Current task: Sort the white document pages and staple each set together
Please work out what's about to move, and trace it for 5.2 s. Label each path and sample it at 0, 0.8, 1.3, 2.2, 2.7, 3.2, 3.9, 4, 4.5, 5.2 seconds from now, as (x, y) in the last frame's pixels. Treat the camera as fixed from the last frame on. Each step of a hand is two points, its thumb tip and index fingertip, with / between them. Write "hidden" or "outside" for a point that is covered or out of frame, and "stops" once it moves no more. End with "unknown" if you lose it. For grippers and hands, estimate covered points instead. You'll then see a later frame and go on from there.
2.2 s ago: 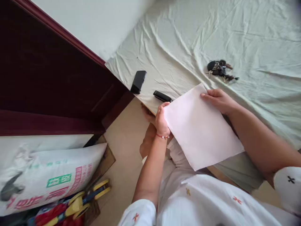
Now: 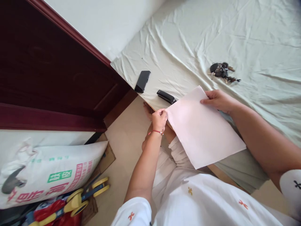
stack of white document pages: (204, 128) (207, 119) (207, 113) (208, 113) (202, 114) (195, 115) (189, 107) (191, 104) (182, 108) (172, 106)
blank white paper sheet: (204, 128) (207, 119) (207, 113) (208, 113) (202, 113) (195, 115) (190, 106) (192, 103) (219, 74) (200, 97)
left hand: (166, 110)/(167, 110) (170, 109)/(167, 111) (168, 93)/(163, 90) (167, 99)/(169, 92) (167, 97)/(163, 88) (179, 122)/(181, 120) (173, 117)/(172, 114) (174, 113)/(174, 112) stops
right hand: (198, 103)/(196, 101) (199, 93)/(199, 94) (200, 88)/(200, 89) (201, 86)/(201, 87) unknown

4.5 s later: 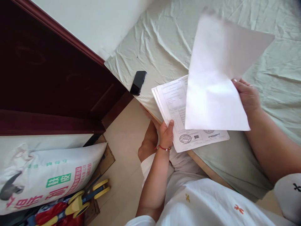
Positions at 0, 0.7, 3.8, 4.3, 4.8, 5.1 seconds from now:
stack of white document pages: (181, 113) (170, 110) (188, 123) (189, 126) (193, 116) (195, 118)
blank white paper sheet: (221, 75) (200, 101) (200, 98) (199, 97) (211, 87) (222, 77)
left hand: (174, 119)/(174, 116) (173, 120)/(173, 116) (172, 121)/(173, 116) (167, 121)/(171, 116) (170, 121)/(175, 117) (175, 121)/(175, 114)
right hand: (227, 82)/(228, 83) (213, 91)/(215, 88) (210, 94)/(214, 94) (213, 93)/(215, 93) (234, 82)/(229, 80) (235, 83)/(229, 80)

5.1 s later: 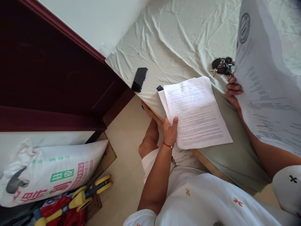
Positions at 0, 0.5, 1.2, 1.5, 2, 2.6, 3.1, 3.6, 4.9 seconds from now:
stack of white document pages: (196, 114) (194, 114) (191, 132) (194, 132) (193, 131) (193, 132) (193, 133) (193, 132) (185, 117)
blank white paper sheet: (224, 72) (245, 54) (218, 70) (209, 85) (209, 85) (209, 87) (207, 88) (209, 83) (242, 50)
right hand: (237, 78)/(230, 76) (231, 80)/(236, 78) (220, 83)/(224, 79) (214, 86)/(216, 85) (214, 87)/(217, 84) (213, 88)/(217, 85) (212, 89)/(215, 86) (216, 85)/(218, 83) (231, 75)/(231, 77)

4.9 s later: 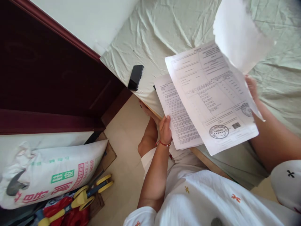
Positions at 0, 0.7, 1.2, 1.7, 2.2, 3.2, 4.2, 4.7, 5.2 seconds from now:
stack of white document pages: (182, 115) (190, 134) (189, 135) (189, 135) (189, 136) (191, 136) (190, 133) (190, 107) (189, 108)
blank white paper sheet: (240, 44) (207, 82) (204, 84) (205, 83) (204, 85) (207, 84) (206, 79) hidden hidden
left hand: (169, 115)/(173, 113) (168, 116)/(170, 114) (165, 116)/(173, 113) (170, 116)/(175, 114) (171, 116)/(175, 115) (168, 115)/(174, 120) (169, 115)/(175, 115) stops
right hand: (228, 70)/(228, 73) (212, 84)/(215, 80) (210, 85)/(214, 81) (210, 84)/(214, 82) (210, 85)/(213, 82) (211, 84)/(214, 81) (218, 78)/(220, 76) unknown

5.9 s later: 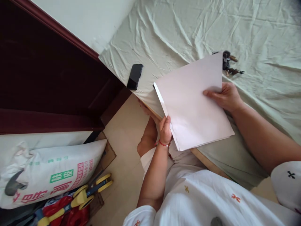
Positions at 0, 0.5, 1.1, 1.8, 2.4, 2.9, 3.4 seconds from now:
stack of white document pages: (192, 108) (192, 108) (193, 113) (193, 133) (192, 138) (198, 139) (199, 141)
blank white paper sheet: (194, 102) (193, 104) (193, 113) (193, 133) (192, 138) (198, 139) (199, 141)
left hand: (168, 115)/(174, 115) (170, 117)/(174, 117) (171, 118)/(174, 122) (172, 134)/(178, 132) (164, 123)/(167, 119) (168, 120)/(174, 115) (168, 121)/(175, 118)
right hand: (201, 94)/(208, 97) (199, 97)/(207, 97) (207, 88)/(211, 81) (183, 91)/(178, 90) (173, 103)/(173, 107) (170, 104)/(171, 107) (170, 104)/(167, 107)

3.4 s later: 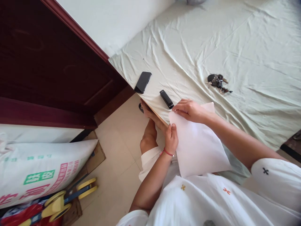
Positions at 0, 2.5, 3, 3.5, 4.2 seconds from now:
stack of white document pages: (198, 141) hidden (206, 129) (198, 121) (200, 119)
blank white paper sheet: (198, 141) hidden (206, 129) (198, 121) (200, 119)
left hand: (174, 123)/(178, 122) (166, 108)/(173, 103) (168, 109)/(164, 101) (168, 118)/(175, 115) (186, 120)/(185, 119)

